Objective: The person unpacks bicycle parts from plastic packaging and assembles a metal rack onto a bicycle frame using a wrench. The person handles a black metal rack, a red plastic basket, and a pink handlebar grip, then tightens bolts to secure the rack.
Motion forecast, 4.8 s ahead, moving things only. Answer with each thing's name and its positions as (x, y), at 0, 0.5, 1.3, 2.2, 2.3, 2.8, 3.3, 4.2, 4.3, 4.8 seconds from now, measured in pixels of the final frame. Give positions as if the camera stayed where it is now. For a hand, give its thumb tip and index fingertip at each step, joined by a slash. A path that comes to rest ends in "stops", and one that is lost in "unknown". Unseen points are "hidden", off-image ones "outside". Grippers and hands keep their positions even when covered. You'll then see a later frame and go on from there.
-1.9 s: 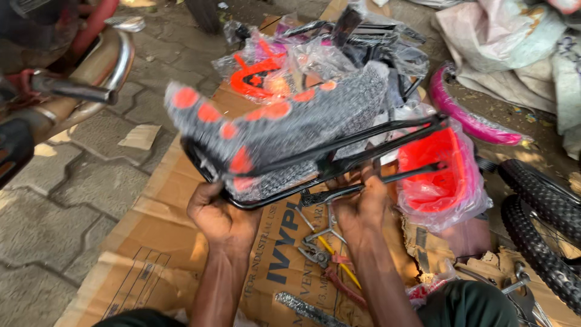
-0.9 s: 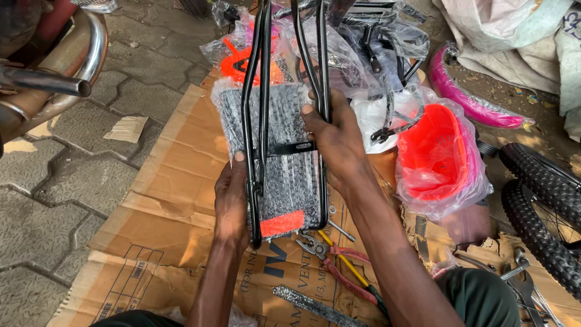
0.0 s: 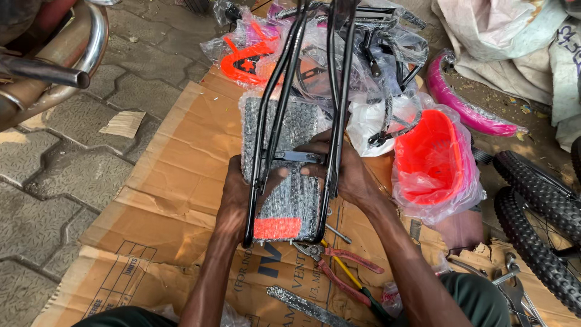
left hand: (280, 170)/(257, 164) (283, 176)/(257, 162) (279, 171)/(258, 161) (288, 175)/(262, 161) (289, 175)/(262, 160) (289, 175)/(261, 160) (283, 167)/(264, 160) (278, 172)/(268, 164) (275, 169)/(267, 165) (268, 168)/(262, 162)
right hand: (304, 170)/(308, 146) (302, 160)/(311, 148) (300, 165)/(308, 149) (309, 170)/(304, 152) (304, 172)/(307, 154) (303, 170)/(301, 154) (310, 157)/(307, 145) (288, 158)/(282, 151) (288, 157)/(285, 151) (286, 189)/(286, 177)

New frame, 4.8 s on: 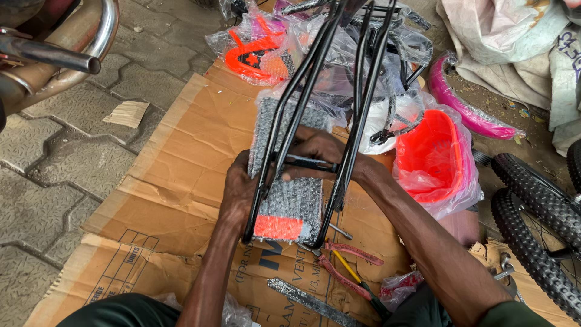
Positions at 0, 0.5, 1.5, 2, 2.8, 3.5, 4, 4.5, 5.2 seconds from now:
black metal rack with bubble-wrapped seat: (298, 157) (295, 152) (297, 157) (294, 154) (297, 156) (297, 156) (294, 154) (293, 155) (287, 149)
left hand: (273, 166)/(267, 160) (273, 164)/(266, 158) (267, 161)/(255, 156) (273, 167)/(252, 153) (263, 167)/(254, 148) (263, 154)/(261, 153) (258, 155)/(260, 158) (257, 159)/(261, 161) (251, 153)/(260, 147)
right hand: (291, 187)/(292, 176) (282, 166)/(286, 150) (286, 164)/(291, 160) (290, 170)/(286, 165) (293, 165)/(293, 155) (285, 162)/(277, 155) (279, 162)/(280, 155) (280, 157)/(276, 147) (314, 109)/(314, 121)

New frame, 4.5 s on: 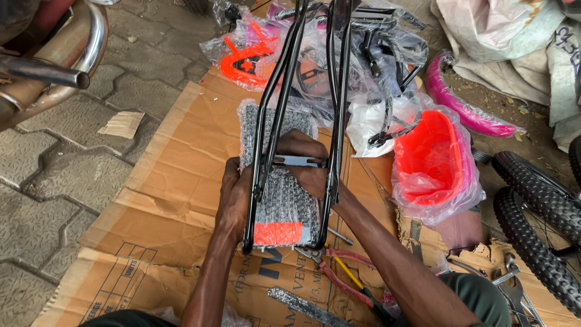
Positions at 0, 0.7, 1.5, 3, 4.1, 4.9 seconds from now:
black metal rack with bubble-wrapped seat: (289, 157) (281, 151) (283, 156) (267, 140) (256, 136) (254, 136)
left hand: (252, 162)/(256, 164) (245, 156)/(255, 150) (234, 145)/(249, 138) (257, 141)/(231, 128) (262, 140)/(232, 140) (262, 142)/(234, 137)
right hand: (275, 159)/(271, 150) (308, 110)/(309, 122) (319, 130)/(329, 103) (336, 166)/(332, 162) (269, 172)/(271, 164) (266, 170)/(271, 167)

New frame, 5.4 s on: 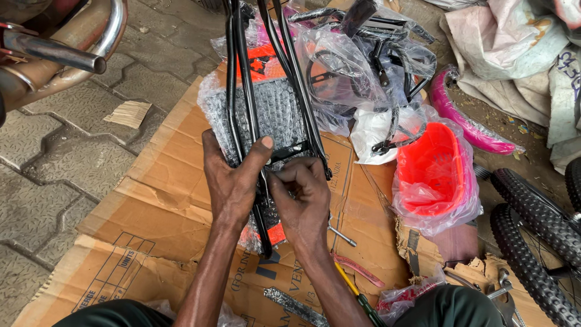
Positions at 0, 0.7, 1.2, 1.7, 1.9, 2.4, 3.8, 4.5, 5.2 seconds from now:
black metal rack with bubble-wrapped seat: (268, 136) (274, 133) (266, 143) (274, 137) (277, 138) (275, 141) (278, 137) (276, 137) (283, 123)
left hand: (269, 141)/(243, 132) (276, 148)/(247, 137) (242, 149)/(235, 124) (277, 145)/(237, 116) (285, 147)/(248, 127) (282, 144)/(248, 125) (287, 144)/(250, 124) (283, 146)/(247, 122) (291, 155)/(245, 119)
right hand: (271, 180)/(277, 184) (277, 168)/(279, 171) (346, 175)/(346, 167) (329, 166)/(331, 150) (316, 157)/(316, 140) (308, 159)/(310, 144) (307, 167)/(316, 150) (301, 167)/(314, 144) (307, 152)/(312, 152)

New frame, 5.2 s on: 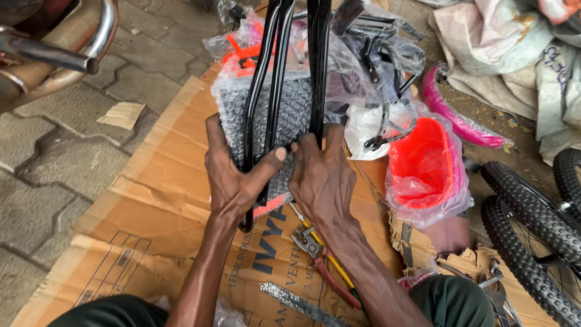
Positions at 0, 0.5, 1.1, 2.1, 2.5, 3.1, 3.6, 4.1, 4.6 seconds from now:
black metal rack with bubble-wrapped seat: (274, 123) (268, 125) (232, 130) (240, 120) (238, 115) (240, 117) (240, 111) (243, 105) (244, 118)
Y-shaped metal socket wrench: (323, 228) (323, 228) (323, 228) (327, 219) (284, 194) (272, 195) (278, 182) (292, 176) (279, 194)
left hand: (282, 154)/(236, 119) (268, 149)/(211, 93) (223, 155)/(181, 99) (234, 129)/(160, 111) (240, 136)/(167, 117) (242, 138)/(174, 105) (251, 145)/(192, 107) (251, 158)/(183, 107) (247, 174)/(188, 127)
right hand: (299, 150)/(304, 150) (291, 157)/(299, 148) (273, 187)/(291, 155) (329, 229)/(330, 220) (290, 206)/(285, 189) (289, 204)/(275, 183) (272, 182)/(278, 175) (303, 198)/(300, 157) (292, 181)/(273, 197)

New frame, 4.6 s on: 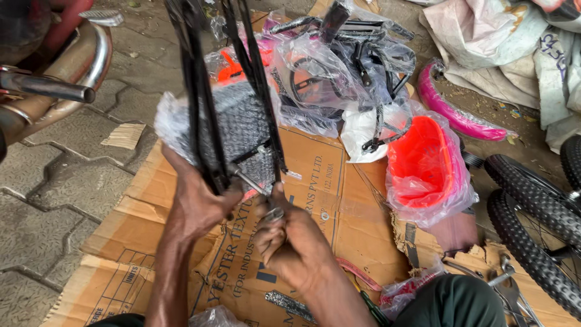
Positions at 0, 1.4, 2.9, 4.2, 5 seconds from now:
Y-shaped metal socket wrench: (268, 198) (256, 193) (248, 192) (274, 198) (275, 181)
left hand: (238, 181)/(179, 140) (238, 171)/(170, 118) (235, 171)/(181, 128) (233, 178)/(180, 125) (236, 176)/(193, 136)
right hand: (281, 185)/(263, 201) (247, 201)/(258, 204) (263, 192)/(243, 202) (280, 192)/(266, 197) (288, 194)/(283, 171)

